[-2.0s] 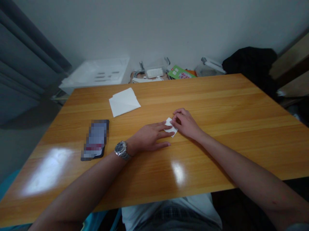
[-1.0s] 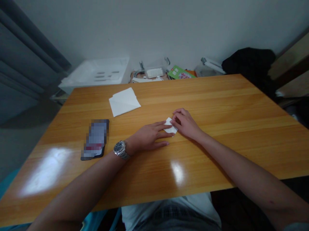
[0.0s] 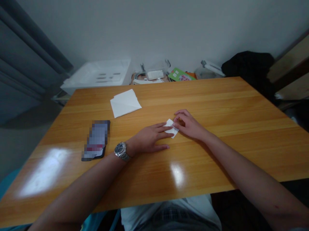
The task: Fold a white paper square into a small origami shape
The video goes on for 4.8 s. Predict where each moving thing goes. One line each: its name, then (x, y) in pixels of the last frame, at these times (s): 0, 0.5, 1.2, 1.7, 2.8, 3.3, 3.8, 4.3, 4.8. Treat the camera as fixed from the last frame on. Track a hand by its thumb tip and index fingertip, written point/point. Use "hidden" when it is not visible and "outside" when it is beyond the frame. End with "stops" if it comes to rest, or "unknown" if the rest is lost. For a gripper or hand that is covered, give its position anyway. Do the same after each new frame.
left hand: (168, 148)/(174, 136) (168, 147)/(174, 137) (168, 147)/(174, 136) (168, 147)/(174, 136) (167, 147)/(174, 139) (168, 145)/(175, 136) (166, 134)/(167, 130) (167, 133)/(165, 131) (167, 132)/(164, 132)
right hand: (174, 124)/(175, 122) (173, 129)/(172, 115) (175, 121)/(173, 114) (173, 127)/(173, 113) (175, 121)/(174, 113) (176, 122)/(172, 117) (174, 126)/(170, 125) (172, 130)/(168, 129) (170, 137)/(166, 131)

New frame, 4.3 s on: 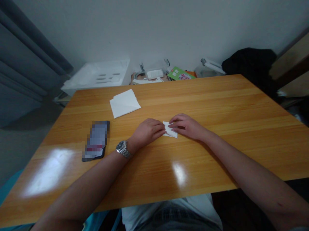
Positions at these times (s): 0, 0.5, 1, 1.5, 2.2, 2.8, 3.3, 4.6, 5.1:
left hand: (166, 132)/(165, 131) (167, 131)/(164, 131) (166, 129)/(163, 130) (167, 132)/(169, 129) (169, 135)/(172, 129) (170, 140)/(175, 130) (168, 137)/(174, 131) (172, 139)/(175, 129) (172, 139)/(175, 129)
right hand: (172, 129)/(168, 128) (170, 137)/(166, 131) (171, 134)/(167, 133) (174, 128)/(170, 129) (177, 124)/(171, 123) stops

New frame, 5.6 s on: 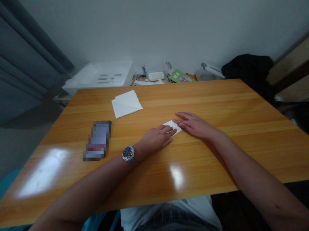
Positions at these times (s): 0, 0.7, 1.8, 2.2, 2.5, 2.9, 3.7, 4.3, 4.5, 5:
right hand: (180, 125)/(173, 122) (177, 124)/(173, 120) (175, 125)/(172, 120) (175, 124)/(172, 119) (174, 124)/(172, 119) (175, 127)/(172, 120) (176, 131)/(172, 120) (180, 131)/(173, 129) (180, 126)/(173, 123) (180, 126)/(172, 123)

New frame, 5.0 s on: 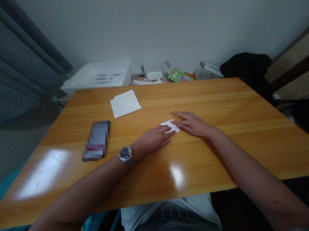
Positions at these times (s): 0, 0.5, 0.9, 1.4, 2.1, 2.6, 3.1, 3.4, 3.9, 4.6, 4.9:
small folded white origami paper: (170, 127) (168, 125) (167, 121) stops
left hand: (171, 141)/(175, 132) (169, 139)/(170, 131) (165, 133)/(165, 127) (164, 131)/(165, 126) (163, 131)/(164, 122) (163, 131)/(165, 124) (163, 131)/(166, 123) (163, 131)/(165, 124) (165, 133)/(167, 123) (165, 133)/(167, 123) (165, 135)/(169, 126)
right hand: (179, 126)/(171, 122) (178, 124)/(172, 119) (177, 124)/(174, 121) (173, 131)/(166, 125) (172, 133)/(166, 127) (174, 130)/(167, 126) (173, 131)/(165, 125) (173, 130)/(166, 124) (174, 131)/(167, 127) (174, 131)/(167, 125) (175, 129)/(168, 125)

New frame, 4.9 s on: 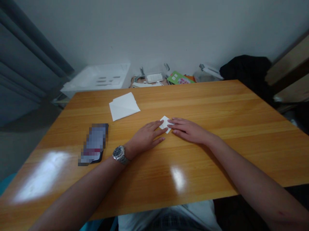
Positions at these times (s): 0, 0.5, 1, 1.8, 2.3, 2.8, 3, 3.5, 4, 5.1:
small folded white origami paper: (166, 124) (166, 124) (166, 128) (163, 130) (165, 127) (171, 130) (169, 129) (168, 129) (168, 130) (171, 131)
left hand: (164, 139)/(167, 129) (164, 141)/(169, 132) (165, 139)/(167, 129) (166, 138)/(166, 132) (163, 128)/(162, 127) (168, 141)/(171, 133) (167, 139)/(170, 130) (166, 136)/(168, 131) (168, 142)/(171, 134) (171, 147)/(177, 137)
right hand: (174, 132)/(167, 128) (175, 131)/(167, 127) (175, 133)/(169, 130) (171, 133)/(168, 132) (172, 128)/(169, 127) (173, 125)/(169, 123) (174, 131)/(170, 127) (176, 137)/(170, 131) (177, 129)/(175, 131) (175, 126)/(177, 127)

